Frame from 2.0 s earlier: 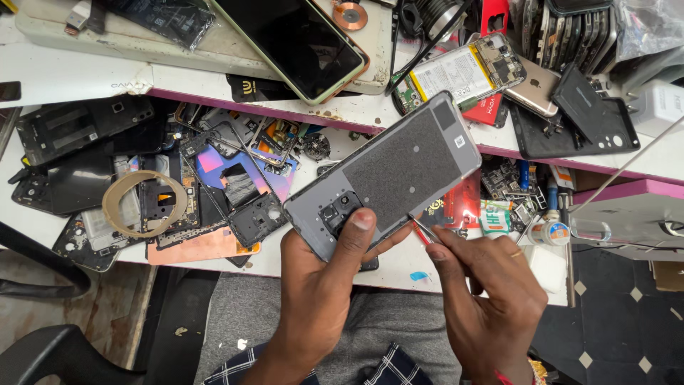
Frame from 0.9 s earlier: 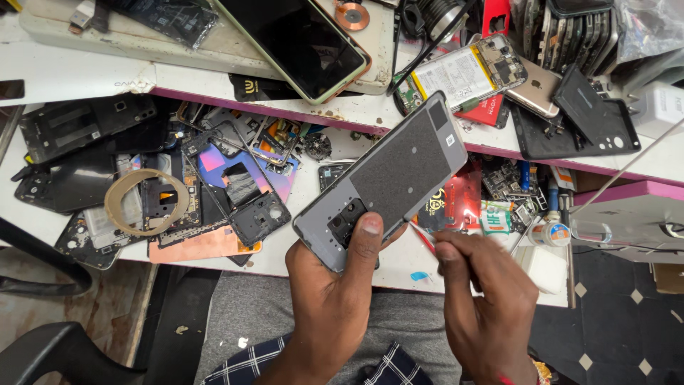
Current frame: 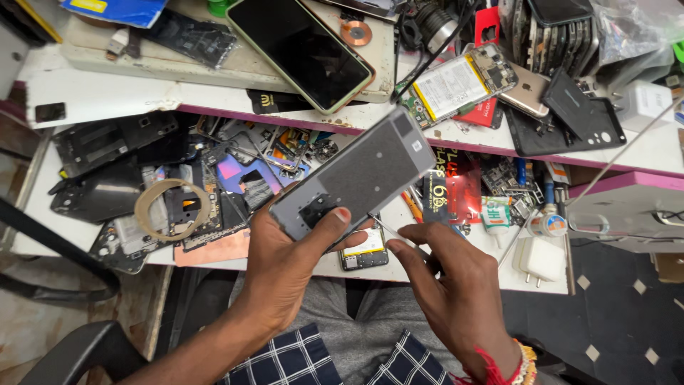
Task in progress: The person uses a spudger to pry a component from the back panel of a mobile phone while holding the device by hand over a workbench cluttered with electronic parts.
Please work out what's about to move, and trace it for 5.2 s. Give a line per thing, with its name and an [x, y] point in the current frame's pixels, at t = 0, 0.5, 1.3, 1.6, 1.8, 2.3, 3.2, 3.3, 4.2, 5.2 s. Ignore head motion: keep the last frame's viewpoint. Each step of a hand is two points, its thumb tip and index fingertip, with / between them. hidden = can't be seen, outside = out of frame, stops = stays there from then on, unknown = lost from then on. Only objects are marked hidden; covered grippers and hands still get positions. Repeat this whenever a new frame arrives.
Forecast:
gray phone back panel: [355, 179] [360, 183] [350, 182] [347, 184] [345, 189] [347, 186] [345, 188] [346, 190] [344, 189] [344, 182]
thin metal prying tool: [400, 238] [403, 251] [386, 236] [383, 245] [379, 240] [380, 235] [376, 245] [377, 242] [380, 245] [375, 247]
left hand: [346, 213]/[354, 194] [349, 217]/[345, 211] [343, 216]/[342, 204] [339, 216]/[340, 206] [340, 220]/[339, 205] [333, 218]/[328, 207] [335, 219]/[328, 214] [336, 220]/[331, 214] [337, 219]/[329, 217] [337, 212]/[329, 211]
right hand: [395, 249]/[404, 235] [389, 260]/[407, 238] [394, 244]/[392, 232] [384, 257]/[386, 241] [392, 246]/[388, 237] [387, 241]/[388, 226] [381, 257]/[381, 243] [385, 249]/[383, 236] [384, 258]/[384, 239] [373, 256]/[377, 240]

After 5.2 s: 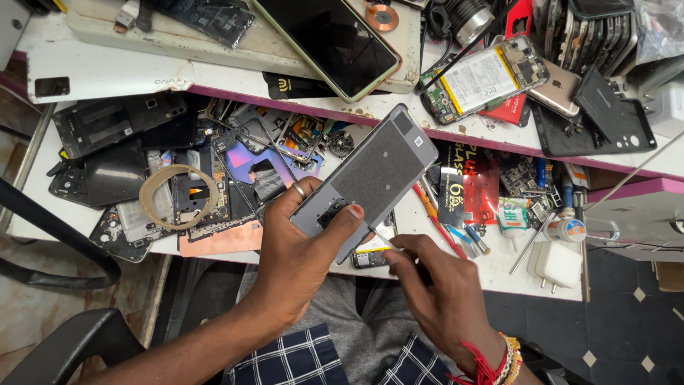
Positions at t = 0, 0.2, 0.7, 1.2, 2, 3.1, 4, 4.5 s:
thin metal prying tool: [391, 246] [389, 238] [386, 241] [386, 240] [382, 247] [376, 252] stops
right hand: [390, 255]/[394, 239] [399, 243]/[396, 234] [395, 246]/[393, 235] [395, 246]/[393, 233] [397, 250]/[390, 241] [386, 258]/[378, 246] [382, 255]/[379, 248] [383, 262]/[379, 251]

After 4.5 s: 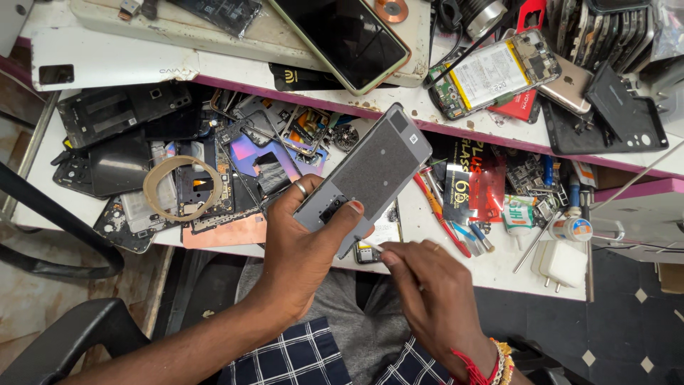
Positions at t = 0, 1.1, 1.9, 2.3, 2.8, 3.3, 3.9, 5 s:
thin metal prying tool: [376, 248] [372, 249] [369, 261] [369, 256] [367, 259] [367, 261] [367, 264] [354, 289]
right hand: [388, 258]/[384, 246] [381, 259]/[381, 247] [381, 270]/[371, 258] [379, 266]/[377, 250] [381, 266]/[382, 260] [377, 268]/[372, 259] [378, 270]/[367, 255] [364, 287]/[358, 276]

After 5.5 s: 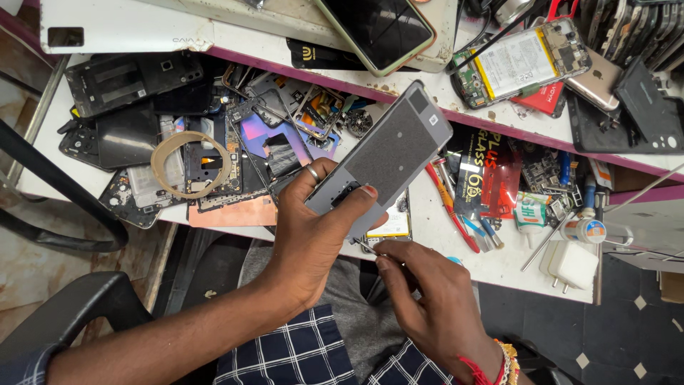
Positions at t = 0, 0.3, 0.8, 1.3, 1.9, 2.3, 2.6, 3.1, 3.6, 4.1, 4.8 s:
gray phone back panel: [379, 161] [371, 164] [373, 169] [375, 171] [374, 169] [370, 159] [371, 169] [385, 180] [386, 186] [389, 189] [391, 194]
thin metal prying tool: [373, 251] [368, 251] [370, 254] [372, 255] [375, 256] [374, 263] [385, 248] [401, 246] [425, 238] [429, 260] [447, 231]
left hand: [370, 194]/[358, 193] [365, 191]/[355, 178] [367, 193]/[357, 179] [368, 191]/[357, 174] [368, 192]/[357, 176] [367, 185]/[359, 178] [366, 192]/[358, 179] [379, 202]/[364, 182] [380, 208]/[368, 183] [383, 209]/[370, 185] [385, 213]/[373, 192]
right hand: [383, 263]/[379, 247] [379, 273]/[375, 254] [378, 267]/[372, 254] [381, 262]/[379, 252] [378, 269]/[379, 249] [385, 265]/[374, 255] [396, 251]/[383, 245] [410, 248]/[389, 245] [446, 237]/[430, 239] [438, 224]/[431, 225] [453, 236]/[442, 233]

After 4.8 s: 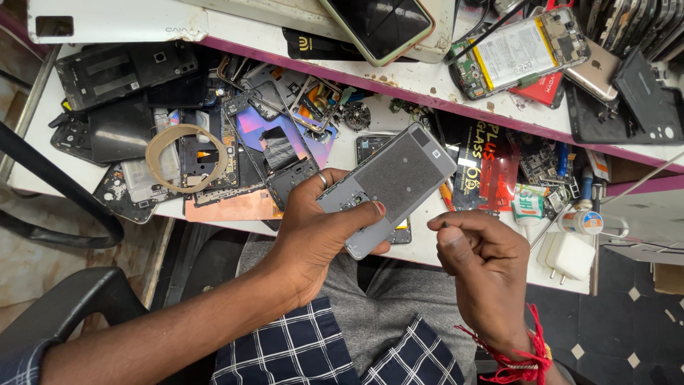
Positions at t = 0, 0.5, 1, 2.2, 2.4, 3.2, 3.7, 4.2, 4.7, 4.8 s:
gray phone back panel: [386, 189] [380, 187] [379, 182] [357, 151] [354, 151] [350, 147] [348, 144] [340, 139] [338, 134] [337, 134]
thin metal prying tool: [442, 227] [463, 227] [516, 199] [420, 252] [422, 252] [423, 254] [417, 234] [418, 231] [416, 231] [423, 245]
left hand: [380, 209]/[368, 188] [375, 206]/[361, 184] [364, 192]/[362, 179] [360, 181]/[376, 179] [360, 182]/[377, 182] [362, 185]/[374, 179] [365, 186]/[373, 172] [369, 193]/[367, 166] [368, 188]/[365, 164] [368, 188]/[365, 166]
right hand: [448, 232]/[437, 228] [457, 229]/[479, 244] [501, 207]/[496, 190] [413, 262]/[418, 241] [413, 264]/[419, 239] [414, 266]/[421, 238] [431, 247]/[424, 241] [428, 242]/[422, 232] [425, 240]/[418, 230] [407, 249]/[422, 236]

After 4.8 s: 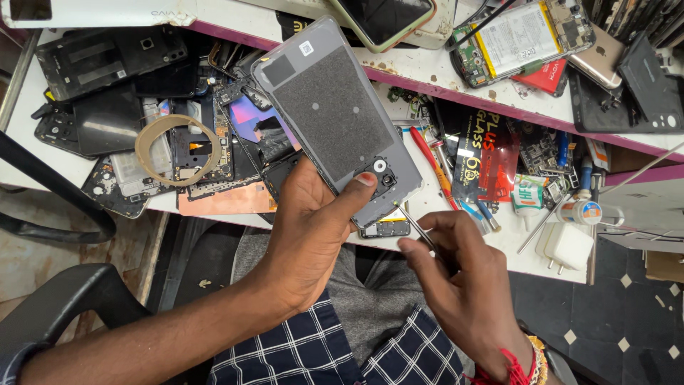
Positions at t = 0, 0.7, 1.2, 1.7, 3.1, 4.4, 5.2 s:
thin metal prying tool: [424, 236] [408, 228] [404, 227] [416, 215] [412, 230] [403, 233] [401, 237]
left hand: [368, 179]/[364, 157] [371, 181]/[368, 155] [370, 180]/[369, 156] [387, 191]/[388, 174] [385, 195]/[385, 179] [382, 193]/[383, 182] [382, 198]/[380, 187]
right hand: [407, 241]/[422, 227] [415, 234]/[411, 221] [415, 233]/[406, 226] [429, 222]/[426, 216] [429, 235]/[420, 224] [411, 244]/[409, 224] [411, 249]/[404, 227]

